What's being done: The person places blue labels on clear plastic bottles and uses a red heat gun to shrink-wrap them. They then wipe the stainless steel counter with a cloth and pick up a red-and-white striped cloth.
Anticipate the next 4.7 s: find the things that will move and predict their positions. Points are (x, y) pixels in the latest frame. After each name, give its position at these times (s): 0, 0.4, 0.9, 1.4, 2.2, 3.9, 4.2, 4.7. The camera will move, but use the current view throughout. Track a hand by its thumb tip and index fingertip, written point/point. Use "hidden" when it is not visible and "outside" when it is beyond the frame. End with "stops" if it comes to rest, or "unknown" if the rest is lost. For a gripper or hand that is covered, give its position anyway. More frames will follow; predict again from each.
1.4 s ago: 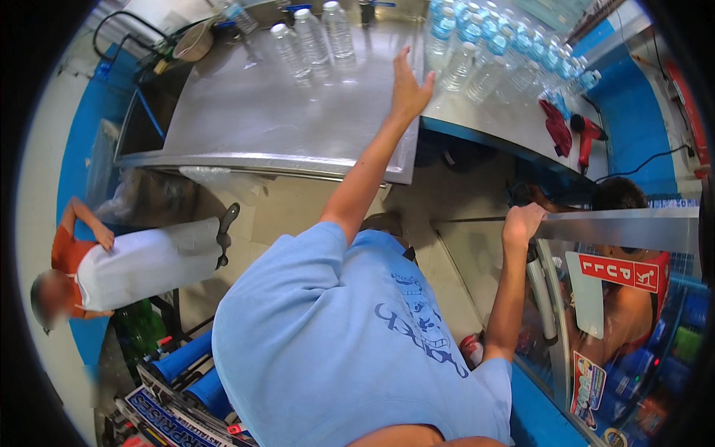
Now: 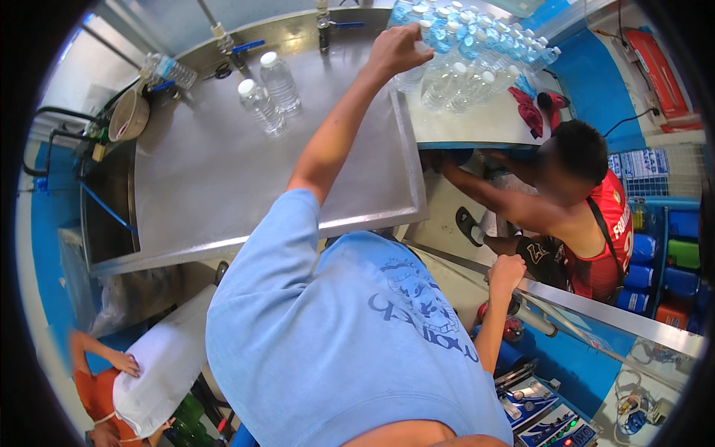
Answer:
glass door with PULL sign: (581, 352) (587, 353) (584, 349) (562, 348) (558, 334) (610, 243) (615, 233) (620, 215)
clear bottle with white cap: (411, 69) (474, 130) (500, 95) (499, 90) (499, 107) stops
clear bottle with white cap: (261, 106) (261, 106) (261, 106) (261, 106) (269, 113) (565, 166) (556, 156) (531, 122)
clear bottle with white cap: (280, 84) (280, 84) (280, 84) (280, 84) (283, 83) (583, 158) (571, 147) (542, 112)
left hand: (436, 51)/(417, 40) (507, 110)/(488, 94) (527, 115)/(523, 99) (515, 110)/(514, 90) (285, 67)/(262, 54) (595, 151)/(584, 125) (583, 143)/(573, 122) (549, 111)/(539, 97)
right hand: (499, 269)/(505, 267) (498, 268)/(503, 268) (496, 268)/(500, 269) (492, 271)/(500, 269) (498, 269)/(501, 269) (546, 168)/(547, 165) (554, 168)/(554, 170) (565, 161)/(566, 164)

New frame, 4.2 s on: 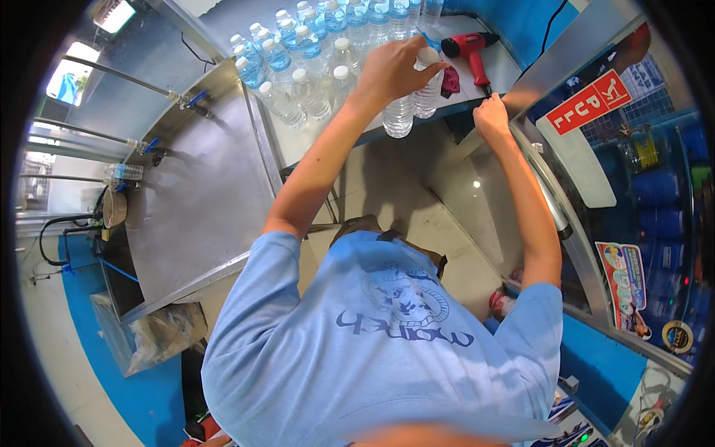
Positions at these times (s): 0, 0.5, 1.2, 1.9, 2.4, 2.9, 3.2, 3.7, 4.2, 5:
glass door with PULL sign: (581, 179) (597, 166) (606, 126) (597, 118) stops
clear bottle with white cap: (398, 112) (395, 89) (373, 84) (378, 87) stops
clear bottle with white cap: (427, 86) (410, 66) (398, 63) (403, 55) (402, 54) (400, 52) (400, 52) (400, 52) (399, 52) (397, 58)
blue label sleeve: hidden hidden hidden (402, 53) (397, 29) (404, 25) (402, 24) (393, 31) (395, 48) (399, 59)
left hand: (447, 70)/(423, 53) (424, 56)/(405, 48) (404, 64)/(392, 52) (404, 58)/(398, 45) (406, 31)/(389, 16) (404, 24)/(399, 18) (403, 26)/(394, 22) (387, 44)/(378, 37) (389, 62)/(382, 51) (399, 68)/(388, 43)
right hand: (482, 121)/(485, 122) (504, 106)/(507, 108) (493, 81)/(492, 82) (406, 54)/(406, 47) (412, 31)/(409, 26) (411, 21)/(408, 19) (407, 24)/(404, 21) (406, 35)/(405, 33) (404, 49)/(400, 43) (405, 46)/(402, 41)

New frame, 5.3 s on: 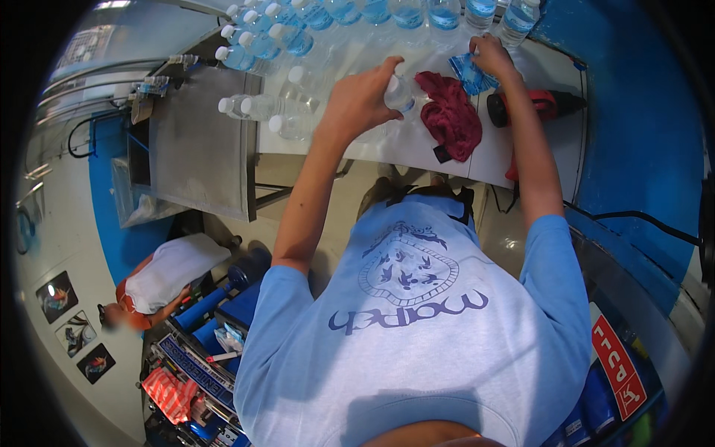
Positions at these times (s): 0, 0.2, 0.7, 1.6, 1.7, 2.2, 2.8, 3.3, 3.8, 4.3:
clear bottle with white cap: (357, 129) (357, 129) (357, 129) (357, 129) (357, 129) (357, 129) (357, 129) (324, 119) (326, 110) (317, 113)
clear bottle with white cap: (397, 95) (355, 76) stops
blue label sleeve: (400, 97) (384, 82) stops
blue label sleeve: (470, 65) (474, 59) (362, 111) (343, 134) (339, 124) (279, 108) (287, 104) (316, 117) (327, 113) (323, 115)
blue label sleeve: hidden hidden hidden hidden hidden hidden hidden hidden (449, 55) (464, 47)
left hand: (401, 111)/(398, 63) (399, 106)/(374, 52) (361, 120)/(355, 98) (337, 140)/(324, 129) (327, 123)/(314, 117) (275, 126)/(265, 125) (281, 116)/(273, 111) (318, 134)/(304, 115) (343, 125)/(312, 98) (276, 141)/(245, 131)
right hand: (474, 55)/(476, 45) (475, 48)/(478, 38) (385, 98)/(371, 79) (368, 134)/(375, 121) (357, 121)/(358, 106) (296, 87)/(292, 83) (283, 103)/(313, 80) (316, 109)/(322, 98) (454, 45)/(461, 39) (461, 39)/(464, 37)

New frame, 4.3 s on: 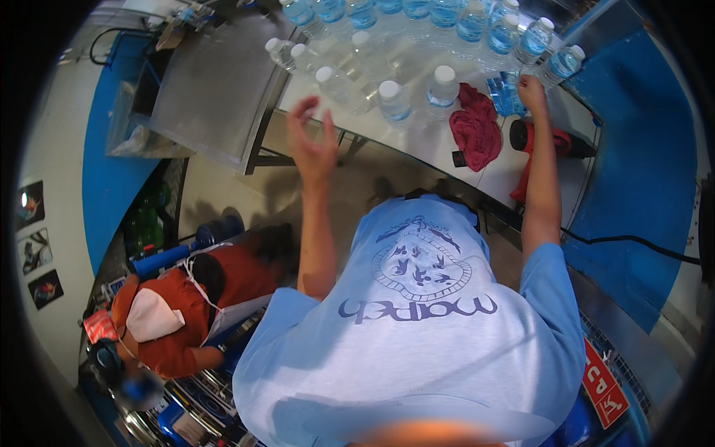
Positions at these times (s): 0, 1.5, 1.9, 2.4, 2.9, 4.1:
clear bottle with white cap: (341, 89) (341, 89) (341, 89) (341, 89) (340, 85) (359, 99)
blue label sleeve: (513, 89) (333, 61) (327, 51) (341, 71) (340, 84) (359, 100)
left hand: (342, 114)/(312, 92) (321, 57)/(321, 36) (307, 59)/(304, 52) (326, 88)/(321, 82) (342, 90)/(320, 65) (394, 48)/(389, 30)
right hand: (513, 82)/(516, 81) (335, 42)/(336, 39) (342, 40)/(333, 43) (359, 75)/(345, 70) (350, 81)/(342, 73) (539, 96)/(542, 94)

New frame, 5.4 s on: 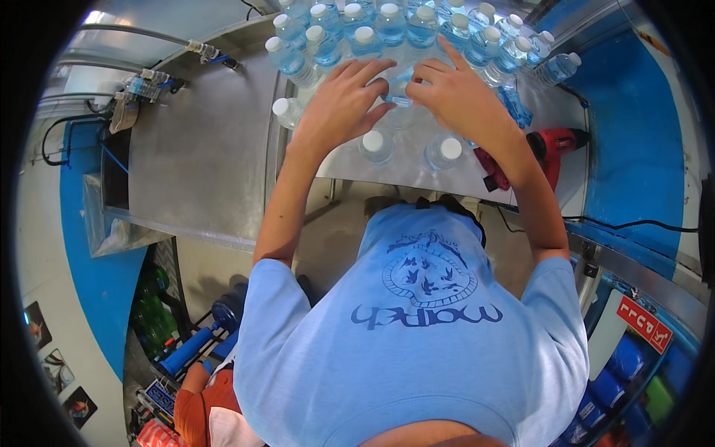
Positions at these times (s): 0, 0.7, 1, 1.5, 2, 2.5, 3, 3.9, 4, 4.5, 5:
clear bottle with white cap: (312, 114) (312, 114) (312, 114) (312, 114) (312, 114) hidden hidden (326, 122) (330, 124) stops
clear bottle with white cap: (397, 112) (405, 105) (389, 95) (392, 95) (398, 103) stops
blue label sleeve: (398, 91) (399, 96) (390, 92) (393, 92) (401, 104) stops
blue label sleeve: hidden hidden hidden (505, 100) (523, 101) (415, 100) (317, 125) (321, 123) (328, 122) (333, 125) (333, 125)
left hand: (390, 106)/(382, 95) (383, 112)/(378, 97) (388, 110)/(373, 67) (398, 114)/(382, 67) (403, 114)/(377, 56) (386, 102)/(385, 83) (307, 126)/(300, 114) (340, 143)/(304, 111) (349, 144)/(309, 116) (348, 135)/(311, 123) (301, 171)/(279, 165)
right hand: (424, 94)/(412, 93) (414, 100)/(402, 92) (509, 78)/(511, 71) (504, 102)/(512, 86) (520, 101)/(525, 93) (411, 82)/(392, 73) (358, 119)/(354, 104) (348, 124)/(328, 92) (371, 109)/(357, 78) (510, 101)/(519, 101) (527, 89)/(528, 83)

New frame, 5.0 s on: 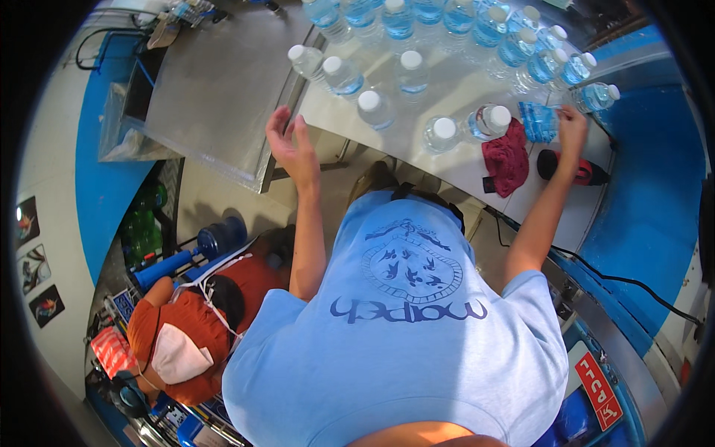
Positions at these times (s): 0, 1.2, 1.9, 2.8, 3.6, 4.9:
red heat gun: (580, 172) (580, 172) (580, 172) (572, 174) (520, 233) (517, 227)
clear bottle with white cap: (487, 123) (487, 123) (487, 123) (487, 123) (488, 112) (483, 109)
blue label sleeve: (542, 120) (304, 54) (308, 63) (314, 67) stops
left hand: (300, 114)/(283, 105) (288, 62)/(288, 55) (306, 76)/(299, 49) (398, 131)/(411, 88) (474, 121)/(505, 97) (468, 122)/(494, 100)
right hand: (558, 107)/(561, 103) (313, 63)/(315, 54) (321, 70)/(319, 59) (559, 184)/(584, 187) (495, 242)/(503, 232) (496, 232)/(493, 224)

